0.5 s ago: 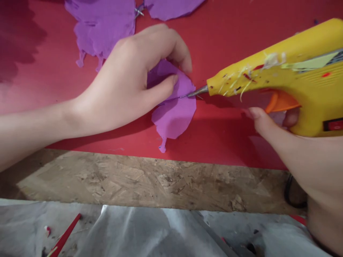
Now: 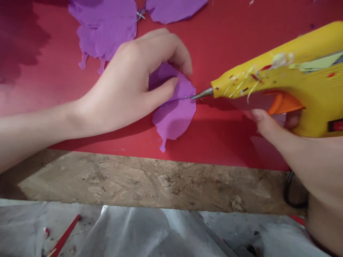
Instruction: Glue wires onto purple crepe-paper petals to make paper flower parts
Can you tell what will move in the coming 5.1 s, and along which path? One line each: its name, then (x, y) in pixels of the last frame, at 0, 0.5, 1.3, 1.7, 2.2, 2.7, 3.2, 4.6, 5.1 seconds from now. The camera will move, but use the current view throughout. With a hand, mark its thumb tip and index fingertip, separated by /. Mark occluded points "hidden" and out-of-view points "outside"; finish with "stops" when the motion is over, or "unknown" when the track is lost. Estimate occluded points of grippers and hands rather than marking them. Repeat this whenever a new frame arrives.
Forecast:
purple crepe-paper petal: (173, 105) (176, 102) (181, 101) (184, 102) (183, 102) (182, 101) (183, 99) (222, 108) (217, 109)
left hand: (167, 66)/(183, 78) (198, 63)/(187, 78) (185, 143)/(200, 99) (191, 157)/(203, 103) (188, 153)/(204, 101) (187, 152)/(201, 102) (192, 162)/(203, 102) (256, 92)/(264, 69) unknown

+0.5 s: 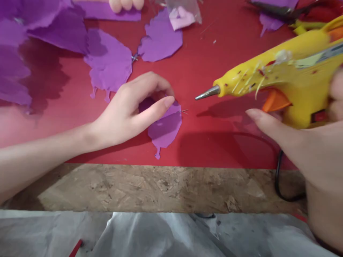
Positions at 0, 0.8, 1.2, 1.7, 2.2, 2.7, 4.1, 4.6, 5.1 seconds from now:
yellow hot glue gun: (300, 70) hidden hidden outside outside (312, 47) (339, 4) stops
purple crepe-paper petal: (163, 120) (169, 118) (171, 119) (170, 119) (169, 118) (169, 117) (206, 119) (201, 120) (194, 122)
left hand: (173, 96)/(170, 102) (175, 150)/(185, 114) (178, 161)/(187, 118) (176, 158)/(187, 116) (175, 157)/(185, 117) (178, 165)/(186, 117) (229, 106)/(233, 88) unknown
right hand: (242, 105)/(259, 99) (294, 89)/(277, 94) (265, 76)/(288, 84) (275, 75)/(287, 66) (300, 74)/(330, 63) (285, 70)/(299, 57) unknown

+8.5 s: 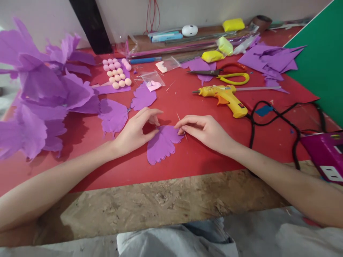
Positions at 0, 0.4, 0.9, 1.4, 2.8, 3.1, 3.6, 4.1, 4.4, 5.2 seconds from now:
purple crepe-paper petal: (163, 143) (161, 148) (161, 150) (161, 151) (160, 151) (158, 151) (162, 143) (167, 140) stops
short thin silver wire: (182, 126) (180, 131) (180, 134) (181, 130) (170, 141) (168, 143) (172, 137) hidden hidden (173, 153)
left hand: (152, 127)/(163, 115) (152, 127)/(161, 115) (143, 126)/(160, 117) (154, 121)/(159, 118) (156, 115)/(152, 114) (153, 109)/(153, 93) (149, 127)/(165, 131) (158, 145)/(171, 149) (159, 146)/(170, 145) (158, 145)/(170, 144)
right hand: (179, 128)/(174, 131) (178, 136)/(174, 140) (178, 138)/(173, 140) (177, 137)/(171, 136) (180, 149)/(172, 148) (179, 153)/(171, 150) (175, 151)/(174, 149) (178, 143)/(177, 140) (177, 150)/(176, 147) (177, 146)/(180, 148)

